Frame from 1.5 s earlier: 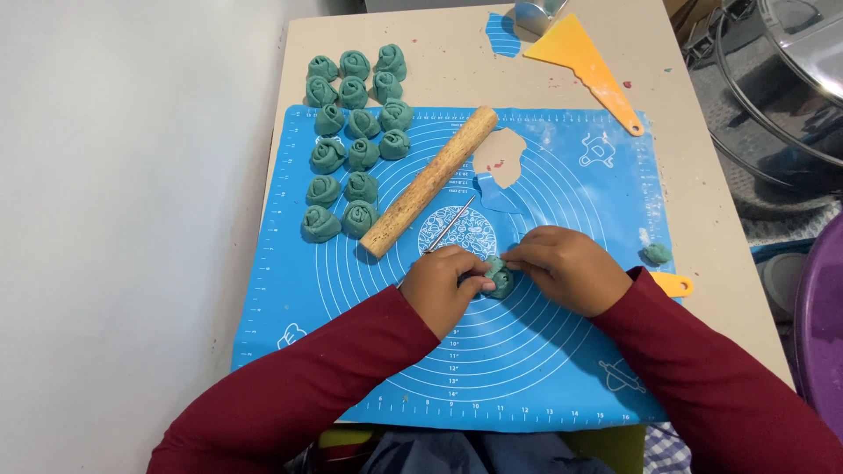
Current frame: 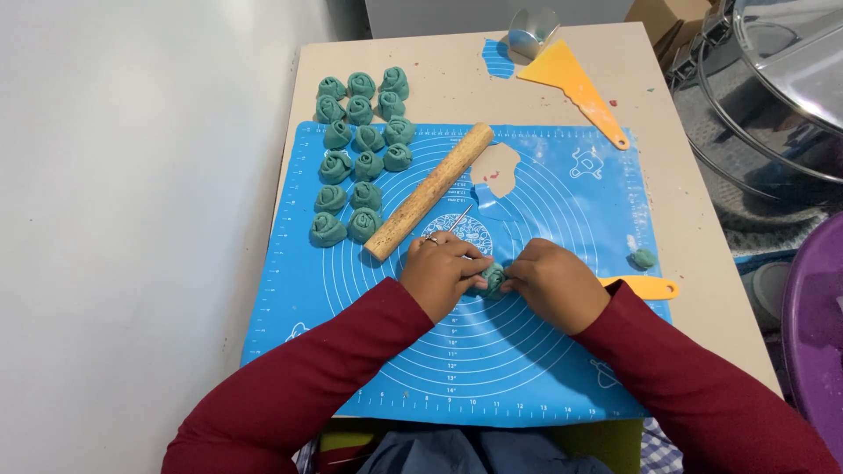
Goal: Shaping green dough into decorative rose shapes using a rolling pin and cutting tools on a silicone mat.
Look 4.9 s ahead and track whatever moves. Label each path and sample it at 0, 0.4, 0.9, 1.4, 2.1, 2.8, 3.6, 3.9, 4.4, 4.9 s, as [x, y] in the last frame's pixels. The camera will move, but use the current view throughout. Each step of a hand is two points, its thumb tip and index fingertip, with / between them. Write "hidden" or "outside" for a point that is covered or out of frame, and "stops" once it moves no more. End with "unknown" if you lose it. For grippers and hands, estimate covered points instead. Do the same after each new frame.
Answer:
green dough rose: [493, 279] [489, 280] [493, 282] [489, 280] [490, 279] [492, 277] [493, 277] [487, 277] [488, 249] [476, 235]
left hand: [478, 280]/[485, 264] [477, 270]/[485, 265] [460, 288]/[488, 279] [468, 278]/[486, 261] [470, 285]/[481, 265] [484, 285]/[483, 262] [481, 294]/[493, 260] [479, 291]/[488, 265] [488, 265]/[484, 226] [478, 262]/[465, 213]
right hand: [510, 284]/[511, 280] [508, 282]/[509, 282] [506, 282]/[508, 283] [506, 285]/[508, 279] [500, 294]/[508, 281] [505, 289]/[511, 281] [484, 310]/[506, 269] [492, 300]/[497, 271] [495, 266]/[490, 224] [477, 258]/[485, 225]

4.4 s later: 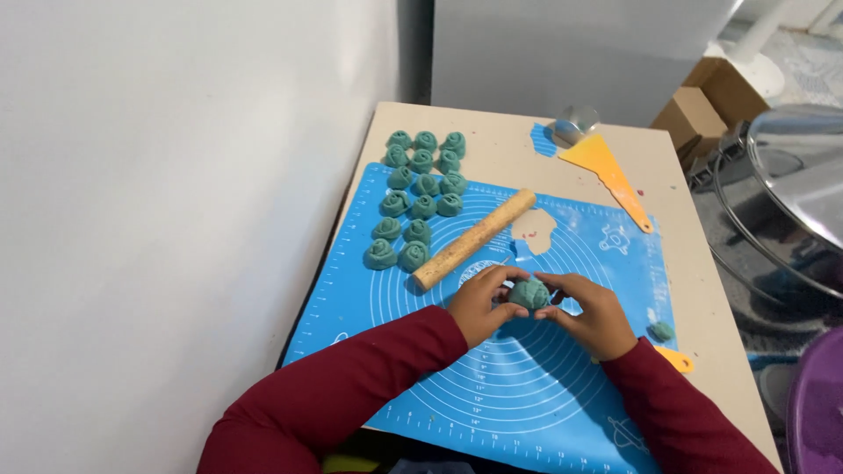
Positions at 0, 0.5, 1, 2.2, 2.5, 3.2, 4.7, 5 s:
green dough rose: [529, 294] [523, 279] [498, 221] [478, 188] [451, 216] [447, 221] [466, 233] [466, 233]
left hand: [529, 307]/[528, 273] [525, 301]/[518, 257] [430, 212]/[431, 197] [400, 174]/[386, 175] [396, 172]/[385, 173] [396, 173]/[386, 172] [605, 452]/[625, 438] outside/[749, 471]
right hand: [533, 310]/[534, 272] [520, 299]/[529, 272] [492, 239]/[500, 218] [474, 196]/[489, 189] [452, 226]/[455, 208] [455, 230]/[460, 212] outside outside

